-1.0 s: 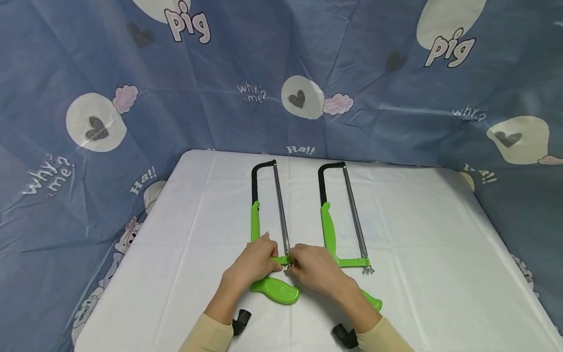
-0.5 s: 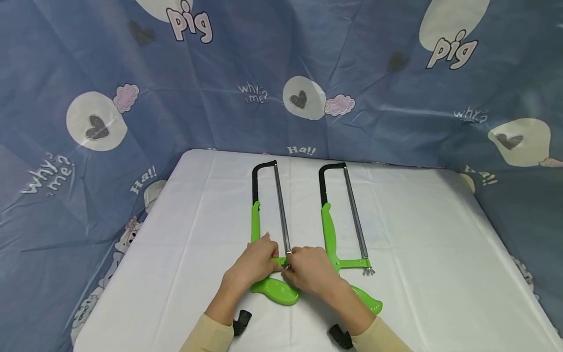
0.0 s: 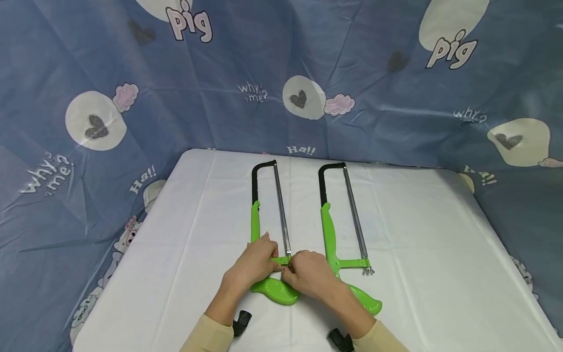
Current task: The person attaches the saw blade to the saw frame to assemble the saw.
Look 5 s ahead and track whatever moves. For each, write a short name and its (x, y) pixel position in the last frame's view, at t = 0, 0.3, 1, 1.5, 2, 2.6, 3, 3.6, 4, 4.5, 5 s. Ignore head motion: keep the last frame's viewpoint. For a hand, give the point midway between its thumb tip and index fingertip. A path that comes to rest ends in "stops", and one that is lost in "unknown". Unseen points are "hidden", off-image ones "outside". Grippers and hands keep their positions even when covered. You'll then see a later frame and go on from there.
right hand: (286, 273) (288, 273) (287, 270) (289, 269) (284, 262) (289, 264) (289, 266) (290, 268) (286, 267) stops

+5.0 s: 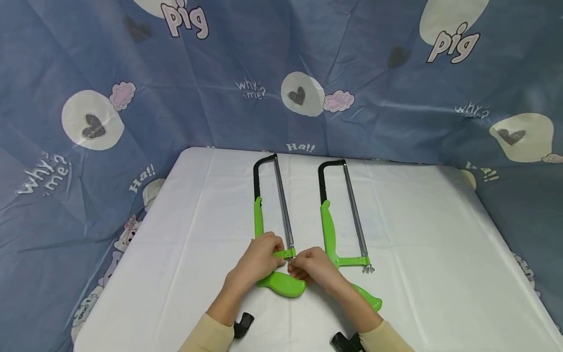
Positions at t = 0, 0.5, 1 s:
right hand: (284, 266) (288, 267) (296, 267)

